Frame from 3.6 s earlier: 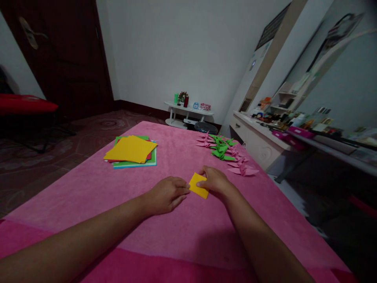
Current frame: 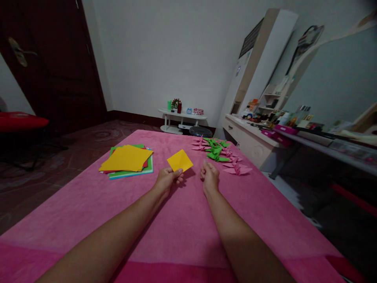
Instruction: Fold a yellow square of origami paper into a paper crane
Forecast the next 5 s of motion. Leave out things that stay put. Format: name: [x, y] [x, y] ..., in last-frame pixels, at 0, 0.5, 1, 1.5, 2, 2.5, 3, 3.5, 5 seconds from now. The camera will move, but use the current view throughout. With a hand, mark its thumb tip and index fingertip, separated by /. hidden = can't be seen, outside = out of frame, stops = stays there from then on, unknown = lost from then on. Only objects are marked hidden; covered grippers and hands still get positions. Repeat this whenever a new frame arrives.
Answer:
left hand: [185, 169]/[182, 173] [185, 167]/[182, 171] [165, 156]/[163, 163] [187, 170]/[183, 177] [184, 173]/[180, 179] [175, 160]/[184, 172] [174, 159]/[181, 169] [183, 169]/[184, 171] [176, 166]/[176, 168]
right hand: [205, 160]/[205, 171] [185, 170]/[184, 176] [191, 170]/[191, 176] [186, 169]/[185, 176] [191, 167]/[192, 173] [192, 168]/[193, 169] [194, 166]/[195, 167] [192, 167]/[192, 167] [196, 166]/[194, 163]

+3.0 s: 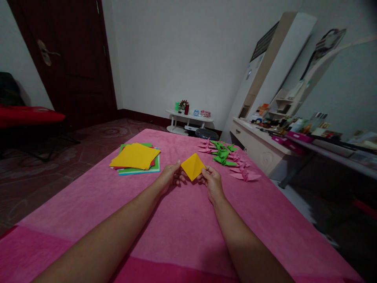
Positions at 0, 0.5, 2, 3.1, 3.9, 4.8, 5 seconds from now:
small folded yellow origami paper: [193, 167] [192, 165] [188, 165] [187, 166] [189, 166] [187, 181] [182, 180]
left hand: [181, 160]/[188, 171] [191, 171]/[191, 173] [183, 167]/[183, 169] [183, 167]/[183, 169] [185, 170]/[185, 167] [183, 192]/[185, 183] [180, 183]/[182, 188]
right hand: [202, 168]/[201, 170] [199, 169]/[199, 170] [203, 169]/[201, 165] [199, 172]/[195, 168] [199, 171]/[197, 168] [193, 176]/[192, 175] [195, 170]/[191, 176]

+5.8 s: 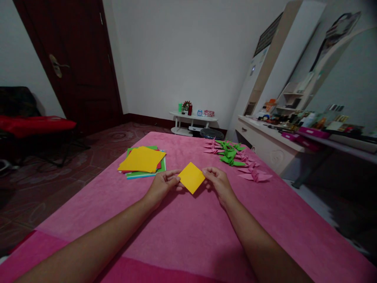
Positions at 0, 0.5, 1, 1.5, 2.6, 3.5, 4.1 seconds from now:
small folded yellow origami paper: [192, 178] [189, 182] [189, 183] [190, 185] [198, 222] [208, 193] [209, 186]
left hand: [183, 177]/[183, 171] [185, 182]/[186, 176] [187, 186]/[188, 176] [182, 184]/[182, 190] [181, 229]/[191, 226] [197, 196]/[202, 196] [207, 199]/[207, 199]
right hand: [204, 171]/[203, 173] [194, 180]/[192, 177] [194, 180]/[192, 178] [196, 177]/[191, 181] [212, 229]/[204, 231] [220, 187]/[210, 186] [222, 189]/[213, 190]

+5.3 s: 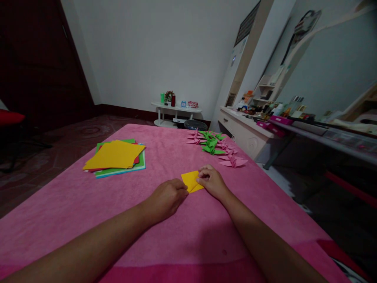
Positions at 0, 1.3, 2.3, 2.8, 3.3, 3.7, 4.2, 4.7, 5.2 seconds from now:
small folded yellow origami paper: [193, 182] [185, 173] [178, 174] [178, 172] [180, 170] [182, 171] [181, 170] [181, 172] [180, 177]
left hand: [186, 196]/[189, 199] [180, 174]/[181, 173] [176, 171]/[181, 175] [175, 176]/[178, 170] [175, 179]/[179, 167] [179, 180]/[181, 166] [179, 177]/[174, 164] [178, 177]/[173, 165] [179, 180]/[176, 167]
right hand: [199, 180]/[199, 180] [190, 171]/[193, 172] [182, 173]/[186, 174] [182, 176]/[182, 176] [181, 179]/[179, 178] [182, 179]/[180, 178] [186, 172]/[186, 172] [181, 179]/[181, 176] [180, 183]/[182, 182]

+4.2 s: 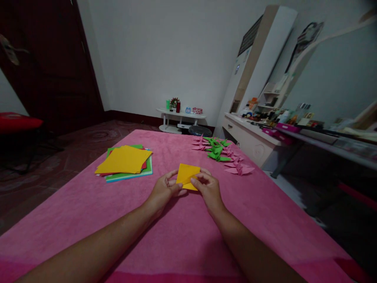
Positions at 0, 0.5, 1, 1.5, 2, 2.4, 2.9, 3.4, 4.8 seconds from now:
left hand: [187, 184]/[181, 170] [185, 184]/[180, 171] [186, 187]/[182, 173] [181, 180]/[175, 167] [184, 182]/[185, 184] [185, 182]/[185, 185] [185, 182]/[184, 185] [185, 181]/[184, 184] [188, 183]/[187, 184]
right hand: [193, 179]/[193, 179] [187, 186]/[187, 183] [187, 190]/[188, 189] [190, 183]/[190, 183] [191, 182]/[190, 181] [189, 179]/[190, 182] [190, 178]/[192, 182] [191, 177]/[193, 181] [193, 175]/[189, 183]

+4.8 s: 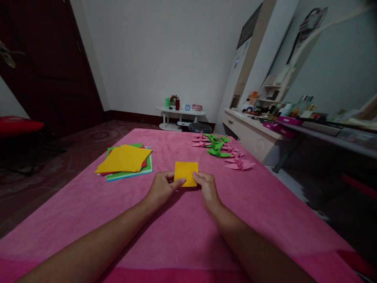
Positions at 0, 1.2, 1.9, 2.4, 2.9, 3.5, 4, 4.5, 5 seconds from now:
small folded yellow origami paper: [186, 174] [182, 198] [188, 199] stops
left hand: [187, 180]/[187, 180] [184, 186]/[184, 181] [183, 196]/[186, 200] [187, 210]/[187, 201] [184, 202]/[186, 201] [178, 193]/[183, 192] [173, 199]/[183, 194] stops
right hand: [192, 172]/[189, 179] [185, 187]/[187, 176] [198, 195]/[195, 195] [197, 201]/[194, 196] [196, 198]/[194, 197] [190, 197]/[189, 199] [189, 197]/[189, 199] [193, 201]/[193, 202] [194, 196]/[195, 198]

